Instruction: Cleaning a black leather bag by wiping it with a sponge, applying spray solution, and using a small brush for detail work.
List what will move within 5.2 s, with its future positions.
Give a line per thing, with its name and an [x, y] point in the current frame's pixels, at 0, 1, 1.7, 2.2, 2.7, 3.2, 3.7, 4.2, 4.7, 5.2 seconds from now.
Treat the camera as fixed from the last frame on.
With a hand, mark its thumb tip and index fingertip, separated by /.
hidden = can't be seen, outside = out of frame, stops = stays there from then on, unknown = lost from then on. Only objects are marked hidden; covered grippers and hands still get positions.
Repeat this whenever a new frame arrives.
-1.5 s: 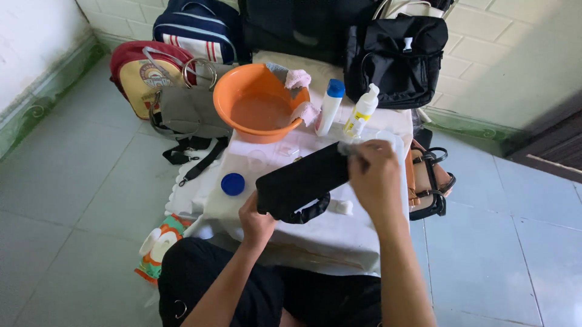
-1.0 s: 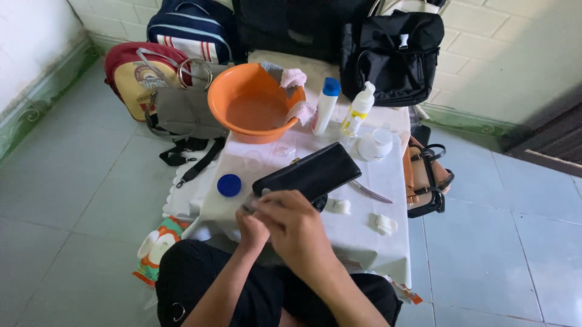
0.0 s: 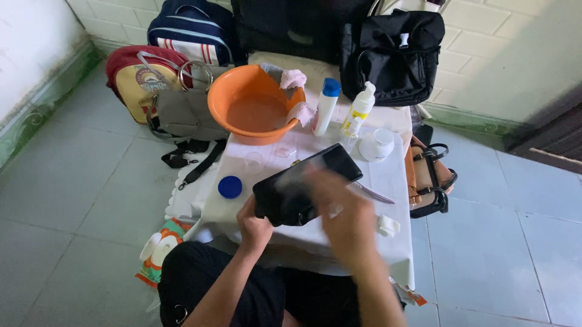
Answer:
black leather handbag: [305, 182] [312, 183] [307, 187] [311, 177] [302, 187] [303, 187] [312, 177] [299, 192] [309, 183] [304, 190]
grey and pink sponge cloth: [296, 179] [265, 201] [349, 153] [277, 173] [323, 151] [331, 156] [265, 186] [320, 157] [265, 192] [339, 153]
left hand: [277, 198]/[272, 199] [277, 200]/[271, 194] [278, 197]/[274, 203] [278, 198]/[273, 200] [276, 201]/[271, 201] [277, 199]/[272, 201] [272, 200]/[269, 195] [276, 203]/[268, 197] [267, 209]/[270, 199] [271, 198]/[268, 205]
right hand: [316, 192]/[308, 175] [281, 223]/[264, 216] [367, 173]/[351, 164] [293, 197]/[271, 187] [344, 166]/[324, 158] [350, 173]/[334, 164] [283, 206]/[267, 196] [341, 178]/[322, 162] [277, 210]/[260, 206] [363, 168]/[344, 158]

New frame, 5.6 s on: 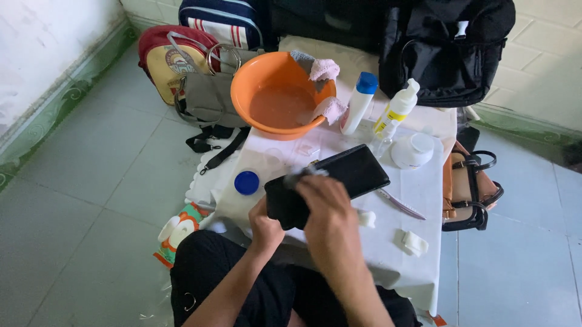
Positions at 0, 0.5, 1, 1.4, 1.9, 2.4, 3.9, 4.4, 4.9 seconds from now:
black leather handbag: [332, 177] [323, 181] [325, 185] [330, 193] [328, 191] [323, 188] [317, 174] [300, 167] [312, 181]
grey and pink sponge cloth: [305, 174] [360, 234] [404, 245] [418, 215] [320, 199] [392, 181] [288, 285] [392, 304] [350, 313]
left hand: [292, 203]/[285, 203] [293, 204]/[286, 201] [292, 204]/[282, 196] [294, 204]/[287, 196] [297, 200]/[289, 206] [292, 201]/[287, 199] [306, 208]/[290, 192] [281, 187]/[266, 181] [279, 203]/[267, 192]
right hand: [320, 205]/[297, 184] [377, 234]/[370, 215] [434, 235]/[407, 235] [420, 225]/[430, 203] [321, 215]/[314, 200] [403, 193]/[404, 174] [305, 277]/[297, 270] [379, 312]/[389, 293] [351, 282]/[358, 265]

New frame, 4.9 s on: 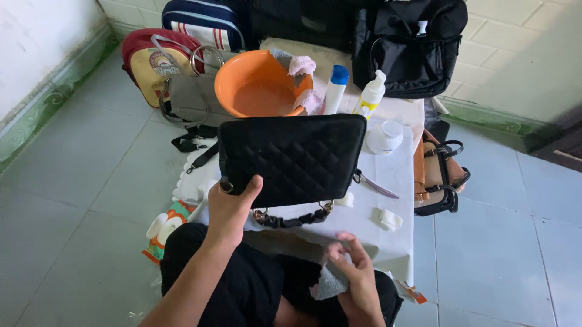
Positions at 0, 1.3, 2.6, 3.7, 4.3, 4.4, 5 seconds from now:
black leather handbag: [291, 160] [305, 197] [308, 201] [309, 200] [302, 194] [301, 191] [303, 196]
grey and pink sponge cloth: [331, 280] [346, 265] [337, 262] [334, 261] [336, 261] [335, 263] [336, 268]
left hand: [261, 178]/[251, 174] [262, 180]/[277, 154] [287, 217]/[309, 200] [306, 192]/[301, 186] [289, 150]/[290, 144] [290, 136]/[288, 130] [274, 136]/[256, 158]
right hand: [331, 251]/[337, 237] [361, 238]/[341, 214] [344, 231]/[354, 204] [342, 229]/[352, 203] [344, 229]/[352, 203] [342, 230]/[351, 203] [351, 239]/[352, 214]

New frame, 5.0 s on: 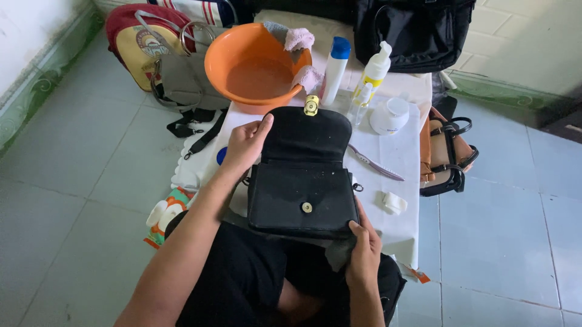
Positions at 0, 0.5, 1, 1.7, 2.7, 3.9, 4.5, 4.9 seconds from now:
grey and pink sponge cloth: [338, 254] [334, 258] [339, 246] [412, 187] [387, 141] stops
purple and white toothbrush: [374, 164] [374, 164] [374, 164] [374, 164] [374, 164] [374, 164] [374, 164] [361, 145]
left hand: [270, 118]/[252, 142] [271, 136]/[259, 122] [275, 153]/[276, 133] [271, 158]/[274, 136] [273, 153]/[276, 132] [275, 156]/[275, 135] [272, 160]/[270, 138] [273, 160]/[270, 140]
right hand: [354, 225]/[355, 198] [348, 226]/[352, 207] [354, 212]/[356, 195] [416, 185]/[441, 174] [366, 270]/[399, 268] [364, 284]/[407, 278] [381, 179]/[384, 170] [371, 157]/[374, 155]

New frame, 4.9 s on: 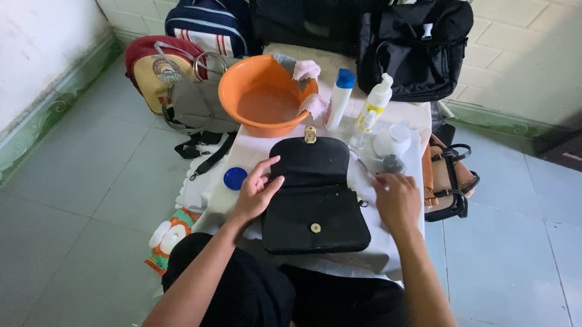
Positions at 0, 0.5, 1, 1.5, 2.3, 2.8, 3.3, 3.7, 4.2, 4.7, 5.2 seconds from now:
purple and white toothbrush: [366, 170] [391, 173] [306, 97] [271, 101] [269, 99] [266, 100] [268, 100] [270, 99] [285, 117] [291, 114] [294, 112]
right hand: [375, 181]/[378, 180] [391, 186]/[387, 176] [320, 113]/[316, 102] [275, 107]/[278, 104] [278, 98]/[281, 99] [278, 97]/[282, 97] [282, 93]/[286, 95] [295, 109]/[299, 105] [300, 121]/[303, 114] [305, 122]/[305, 122] [307, 124]/[305, 130]

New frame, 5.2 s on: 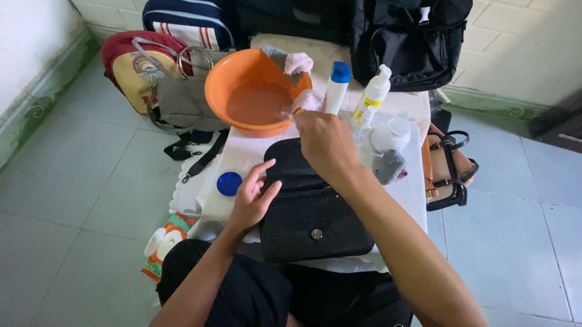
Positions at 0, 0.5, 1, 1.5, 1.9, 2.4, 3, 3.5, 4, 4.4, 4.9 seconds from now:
purple and white toothbrush: [289, 116] [454, 158] [380, 195] [375, 193] [370, 190] stops
small clear spray bottle: [362, 126] [362, 126] [362, 126] [362, 126] [392, 129] [427, 231] [399, 223] [368, 224] [362, 214] [321, 212] [336, 202]
right hand: [303, 125]/[302, 132] [459, 188]/[458, 196] [392, 207]/[391, 205] [348, 141]/[371, 122] [391, 121]/[404, 105] [439, 231]/[434, 165] [385, 228]/[412, 172] [372, 249]/[350, 203] [362, 233]/[338, 185] [325, 229]/[298, 190] [351, 219]/[317, 179]

